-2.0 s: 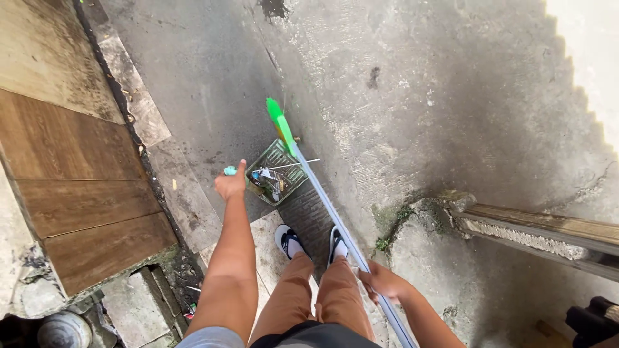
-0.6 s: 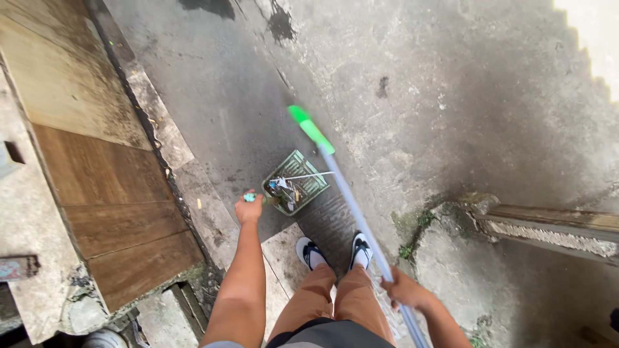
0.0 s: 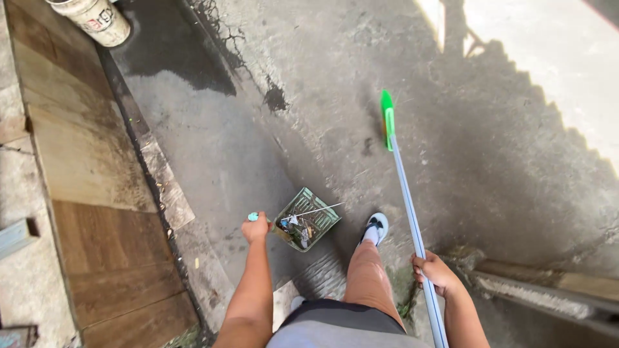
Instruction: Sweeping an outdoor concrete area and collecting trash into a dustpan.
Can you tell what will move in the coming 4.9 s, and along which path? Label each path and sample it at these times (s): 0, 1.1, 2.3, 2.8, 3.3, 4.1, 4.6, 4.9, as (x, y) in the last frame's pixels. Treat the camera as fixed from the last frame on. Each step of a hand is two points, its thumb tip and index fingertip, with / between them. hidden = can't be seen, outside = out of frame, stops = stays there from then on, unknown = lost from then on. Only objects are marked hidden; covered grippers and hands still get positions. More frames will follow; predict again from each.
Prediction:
green broom with silver handle: (408, 203) (340, 11) outside outside outside outside outside outside
green long-handled dustpan: (304, 220) (280, 31) outside outside outside outside outside outside
left hand: (262, 210)/(261, 218) (232, 21)/(233, 31) outside outside outside outside outside outside
right hand: (410, 260)/(412, 260) (355, 46)/(360, 47) outside outside outside outside outside outside

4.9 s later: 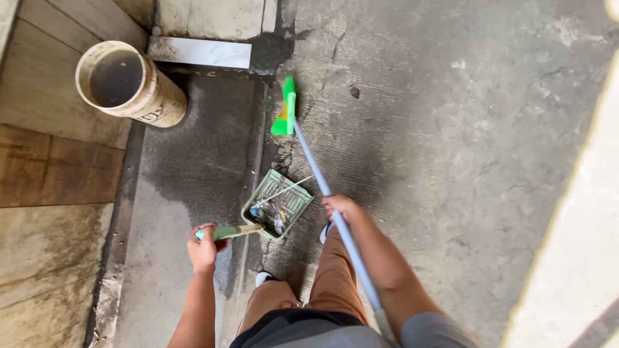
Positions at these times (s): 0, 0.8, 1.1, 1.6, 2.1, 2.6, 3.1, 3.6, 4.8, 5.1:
green broom with silver handle: (322, 184) (408, 137) (398, 137) (372, 133) (362, 169) (358, 131) (386, 160) (367, 200) outside outside
green long-handled dustpan: (276, 206) (318, 133) (314, 125) (310, 123) (300, 122) (292, 131) (283, 138) (288, 149) (544, 269) outside
left hand: (213, 226)/(216, 225) (262, 145)/(262, 148) (286, 122)/(281, 126) (285, 110)/(280, 121) (284, 110)/(275, 120) (263, 147)/(260, 151) (271, 150)/(265, 156) (265, 168)/(260, 165) (510, 223)/(514, 221) (594, 247)/(596, 245)
right hand: (322, 203)/(328, 206) (417, 175)/(418, 173) (402, 166)/(402, 165) (382, 173)/(385, 167) (375, 216)/(381, 211) (372, 160)/(378, 149) (403, 193)/(408, 183) (391, 264)/(396, 252) outside outside

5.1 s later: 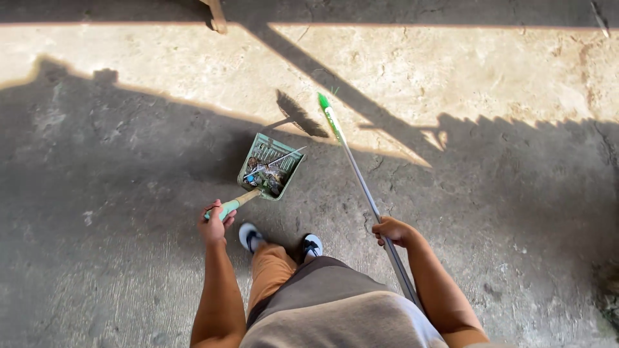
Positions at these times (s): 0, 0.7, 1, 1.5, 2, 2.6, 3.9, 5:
green broom with silver handle: (367, 193) (346, 145) (398, 144) (456, 91) (469, 33) outside outside outside
green long-handled dustpan: (269, 168) (287, 107) (331, 79) (417, 18) outside outside outside outside
left hand: (219, 206)/(217, 202) (252, 97)/(253, 98) (292, 62)/(293, 63) (375, 0)/(374, 1) outside outside outside outside
right hand: (371, 230)/(375, 230) (329, 187)/(331, 191) (376, 177)/(378, 180) (442, 121)/(444, 123) (456, 56)/(458, 59) (509, 12)/(511, 15) outside outside

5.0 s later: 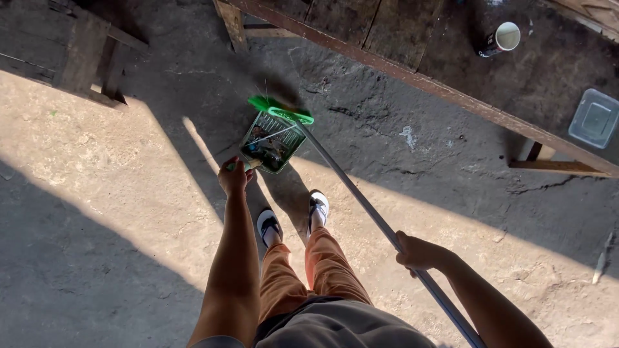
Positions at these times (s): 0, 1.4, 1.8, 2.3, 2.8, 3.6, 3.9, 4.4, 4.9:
green broom with silver handle: (360, 196) (187, 197) (56, 209) outside outside outside outside outside outside
green long-handled dustpan: (272, 142) (43, 286) outside outside outside outside hidden hidden hidden
left hand: (242, 160)/(238, 155) (24, 345)/(24, 341) outside outside outside outside outside unknown
right hand: (396, 246)/(396, 236) (235, 229)/(237, 212) (106, 209)/(119, 205) outside outside outside outside outside outside

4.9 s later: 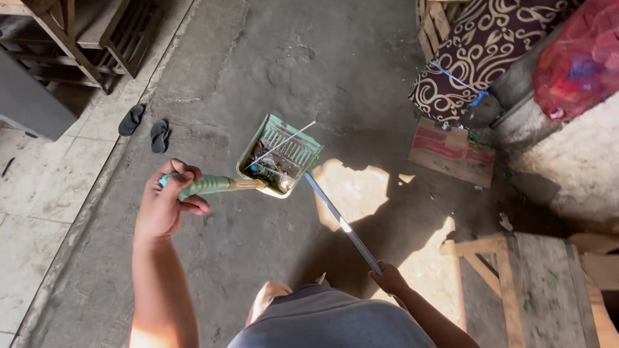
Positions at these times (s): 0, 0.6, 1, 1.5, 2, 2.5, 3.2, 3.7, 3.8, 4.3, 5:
green broom with silver handle: (340, 220) (315, 123) (340, 84) (349, 36) (343, 16) outside outside outside outside outside outside
green long-handled dustpan: (279, 159) (273, 12) outside outside outside outside outside outside outside outside outside
left hand: (186, 174)/(188, 176) (226, 3)/(222, 1) outside outside outside outside outside outside outside outside outside
right hand: (369, 274)/(374, 273) (327, 168)/(330, 170) (346, 123)/(350, 126) (355, 66)/(359, 69) (346, 40)/(349, 43) outside outside outside outside outside outside

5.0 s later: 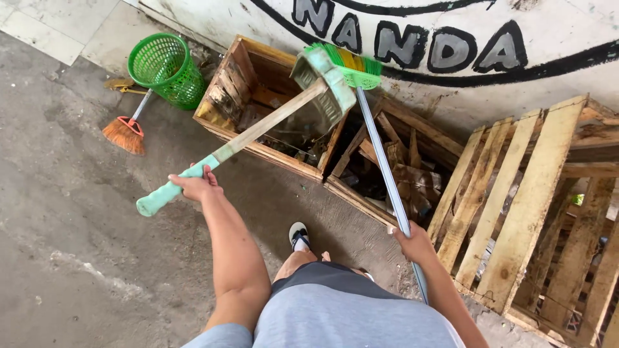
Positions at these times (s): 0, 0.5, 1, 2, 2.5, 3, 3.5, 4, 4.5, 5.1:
green broom with silver handle: (383, 162) (379, 186) (403, 239) outside outside outside outside outside outside outside
green long-handled dustpan: (320, 89) (324, 114) (357, 135) outside outside outside outside outside outside outside
left hand: (165, 174)/(190, 162) (185, 152)/(207, 149) (197, 161)/(212, 156) outside outside outside outside outside outside outside
right hand: (392, 230)/(398, 234) (391, 253)/(393, 255) (396, 326)/(399, 331) outside outside outside outside outside outside outside

